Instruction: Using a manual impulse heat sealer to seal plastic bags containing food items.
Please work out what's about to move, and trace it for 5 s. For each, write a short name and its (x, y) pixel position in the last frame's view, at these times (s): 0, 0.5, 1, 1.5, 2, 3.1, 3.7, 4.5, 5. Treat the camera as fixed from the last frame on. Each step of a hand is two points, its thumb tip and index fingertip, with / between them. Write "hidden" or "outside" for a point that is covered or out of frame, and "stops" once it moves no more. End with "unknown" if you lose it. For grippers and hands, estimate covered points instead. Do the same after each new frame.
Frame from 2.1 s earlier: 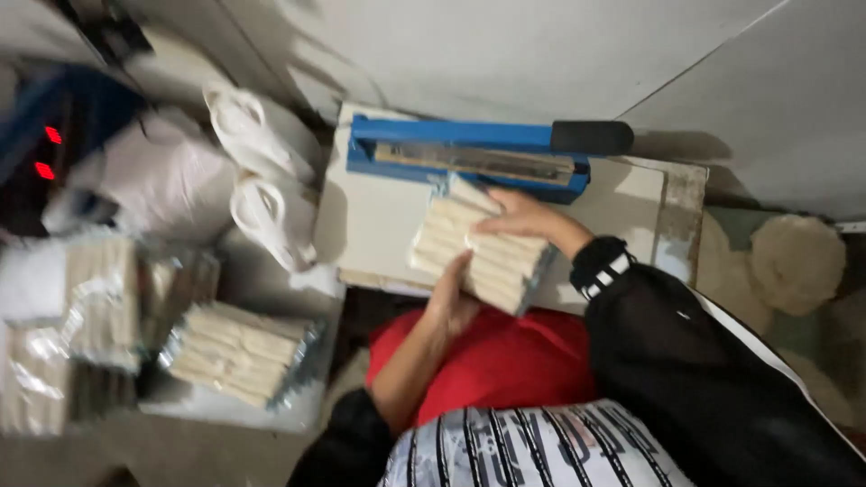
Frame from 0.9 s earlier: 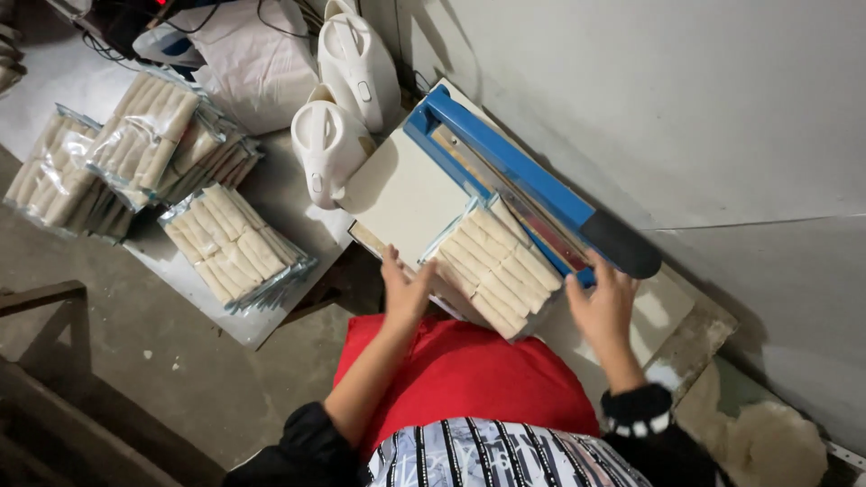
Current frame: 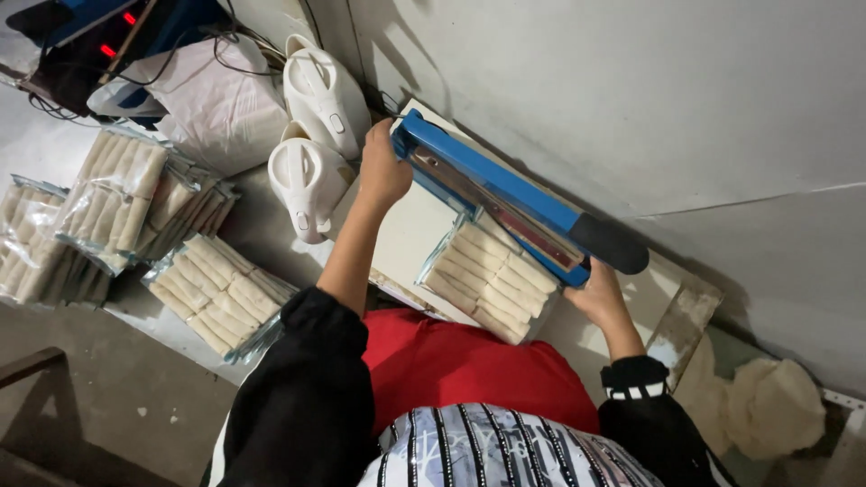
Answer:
blue impulse heat sealer: (503, 196) (505, 198) (502, 202) (505, 204) (517, 208) stops
clear bag of spring rolls: hidden hidden hidden hidden (500, 277) (518, 294) (506, 275) (510, 272) (514, 269)
left hand: (399, 165)/(389, 120) (422, 163)/(400, 123) (440, 234)/(425, 206) (475, 260)/(457, 233) (499, 272)/(508, 256) (518, 276)/(540, 259) (479, 231)/(459, 223) (441, 240)/(431, 235) (206, 293)/(189, 311)
right hand: (573, 290)/(582, 251) (570, 280)/(581, 255) (572, 290)/(600, 254) (573, 287)/(592, 258) (596, 306)/(625, 264) (532, 314)/(555, 301) (553, 266)/(559, 290) (540, 283)/(531, 293) (576, 305)/(595, 291)

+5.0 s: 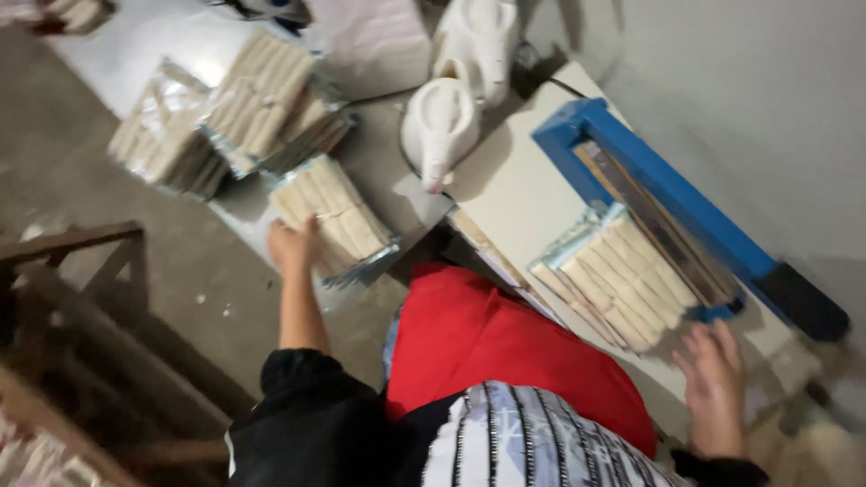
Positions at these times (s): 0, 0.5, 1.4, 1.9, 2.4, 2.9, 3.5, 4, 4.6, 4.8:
clear bag of spring rolls: (631, 275) (632, 289) (716, 291) (707, 273) (707, 270) (704, 276) (707, 278) (721, 282) (721, 285) (729, 283)
left hand: (313, 215)/(292, 228) (499, 218)/(510, 199) (718, 298)/(730, 277) (704, 281)/(722, 262) (714, 250)/(719, 245) (770, 232)/(786, 216) (736, 267)/(734, 273) (726, 251)/(721, 259) (733, 279)/(730, 277) (746, 278)/(741, 278)
right hand: (698, 332)/(719, 323) (665, 316)/(677, 322) (710, 312)/(733, 285) (715, 306)/(720, 267) (728, 298)/(706, 262) (727, 311)/(721, 310) (716, 310)/(695, 292) (729, 310)/(717, 282) (726, 313)/(728, 293) (747, 311)/(743, 289)

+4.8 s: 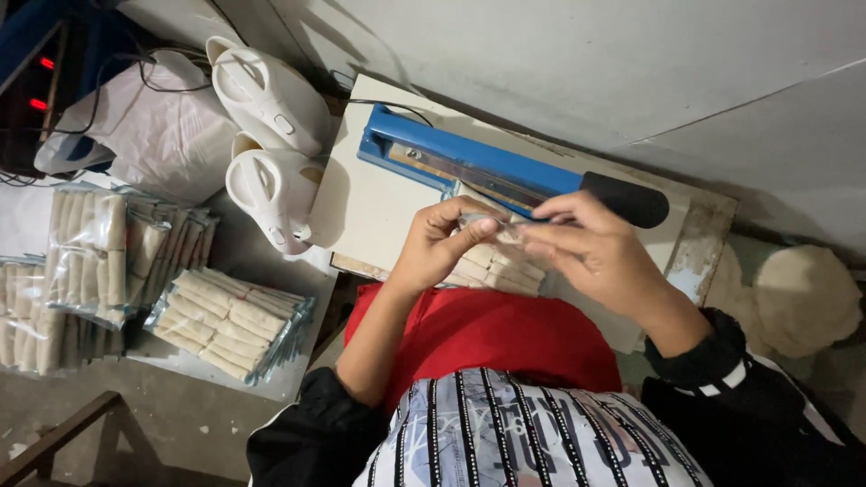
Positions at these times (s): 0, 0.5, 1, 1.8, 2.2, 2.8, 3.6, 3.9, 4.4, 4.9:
blue impulse heat sealer: (495, 169) (495, 169) (495, 169) (495, 169) (460, 160) (436, 148) (443, 144) stops
clear bag of spring rolls: (509, 230) (512, 235) (511, 249) (450, 230) (439, 236) (427, 187) (448, 215) (448, 210) (444, 226) (465, 220)
left hand: (505, 224)/(506, 224) (498, 244)/(505, 223) (507, 251)/(506, 238) (442, 234)/(439, 219) (435, 242)/(431, 216) (418, 197)/(424, 176) (442, 214)/(447, 203) (434, 205)/(435, 194) (443, 167)/(439, 168) (443, 153)/(433, 156)
right hand: (536, 246)/(517, 231) (643, 236)/(641, 268) (573, 243)/(576, 227) (568, 259)/(609, 232) (527, 231)/(556, 174) (527, 211)/(542, 186) (465, 227)/(470, 220) (471, 224)/(475, 204) (500, 186)/(499, 192) (517, 179)/(530, 174)

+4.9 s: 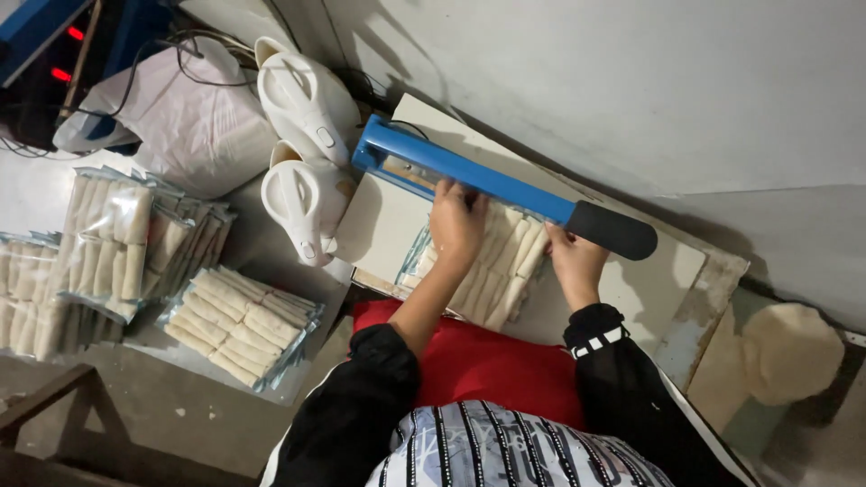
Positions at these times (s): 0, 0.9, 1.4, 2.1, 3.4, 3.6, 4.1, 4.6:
blue impulse heat sealer: (487, 187) (476, 186) (475, 179) (475, 178) (471, 176) (470, 177) (486, 185) (485, 198)
left hand: (485, 198)/(474, 199) (518, 310)/(544, 257) (526, 299)/(538, 240) (526, 297)/(538, 238) (524, 298)/(536, 239) (524, 300)/(537, 239) (527, 301)/(540, 240) (450, 313)/(464, 261)
right hand: (550, 228)/(563, 224) (533, 180)/(543, 208) (539, 172)/(548, 203) (543, 172)/(547, 204) (522, 159)/(528, 185) (521, 158)/(528, 186) (568, 162)/(544, 176) (536, 267)/(548, 258)

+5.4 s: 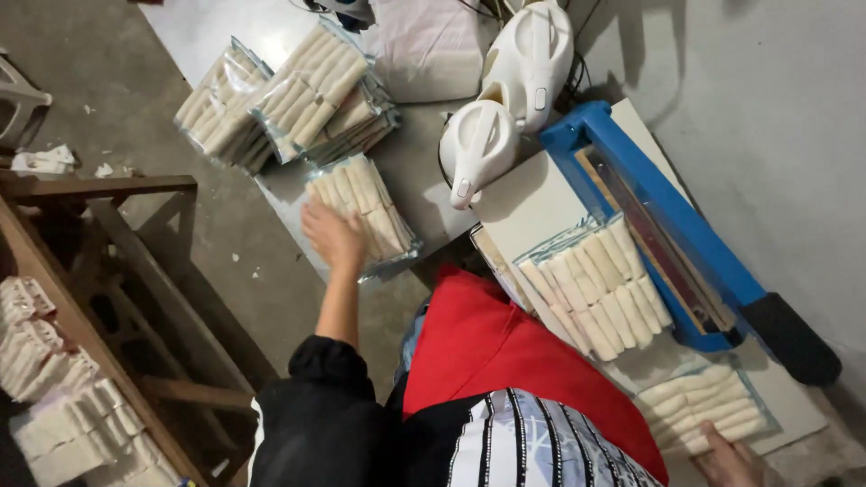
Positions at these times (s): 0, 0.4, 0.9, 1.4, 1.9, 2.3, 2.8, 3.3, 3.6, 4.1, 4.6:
clear bag of spring rolls: (697, 410) (700, 403) (684, 430) stops
clear bag of spring rolls: (360, 210) (355, 216) (490, 253) (620, 316) (630, 305) (628, 312) (648, 319) (656, 343) (656, 342) (666, 344) (642, 339)
left hand: (356, 213)/(311, 204) (348, 205)/(310, 208) (467, 283)/(475, 262) (620, 342)/(646, 313) (630, 295)/(647, 279) (646, 298)/(653, 299) (635, 302)/(649, 282) (645, 334)/(649, 328) (628, 327)/(672, 347) (627, 342)/(658, 341) (639, 328)/(649, 314)
right hand: (704, 424)/(704, 452) (706, 406)/(710, 394) (637, 367)/(681, 317) (628, 345)/(609, 308) (639, 336)/(622, 293) (639, 339)/(621, 316) (652, 352)/(645, 326) (671, 366)/(681, 360) (693, 364)/(691, 363) (697, 353)/(690, 352) (630, 340)/(644, 345)

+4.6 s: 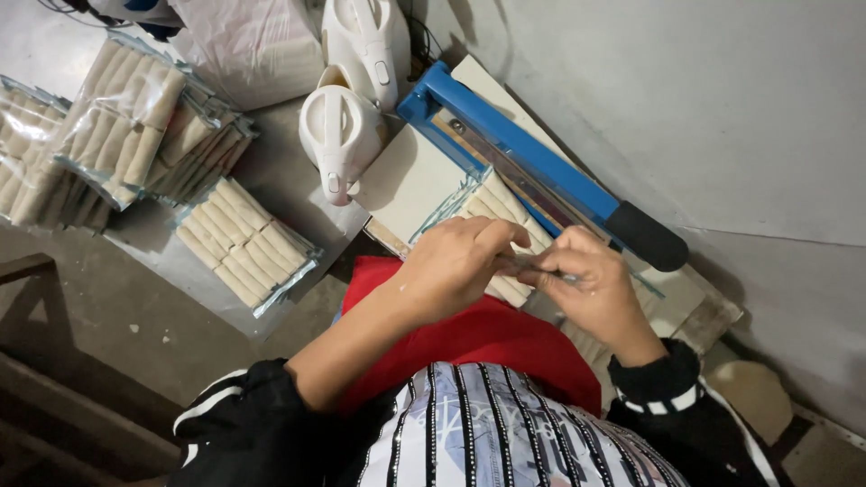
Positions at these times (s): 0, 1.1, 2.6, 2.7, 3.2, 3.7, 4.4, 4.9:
blue impulse heat sealer: (522, 168) (522, 168) (514, 159) (513, 159) (510, 143) (508, 147) stops
clear bag of spring rolls: (525, 271) (508, 255) (524, 240) (524, 240) (519, 235) (519, 236) stops
left hand: (517, 260)/(520, 244) (538, 197)/(529, 195) (535, 300)/(571, 252) (535, 300)/(573, 251) (540, 286)/(568, 226) (541, 284)/(568, 229) (539, 286)/(568, 231) (507, 242)/(508, 203)
right hand: (513, 275)/(527, 275) (574, 238)/(570, 238) (618, 177)/(608, 192) (582, 161)/(585, 191) (584, 152)/(578, 185) (583, 153)/(579, 185) (579, 150)/(573, 176) (578, 150)/(574, 177)

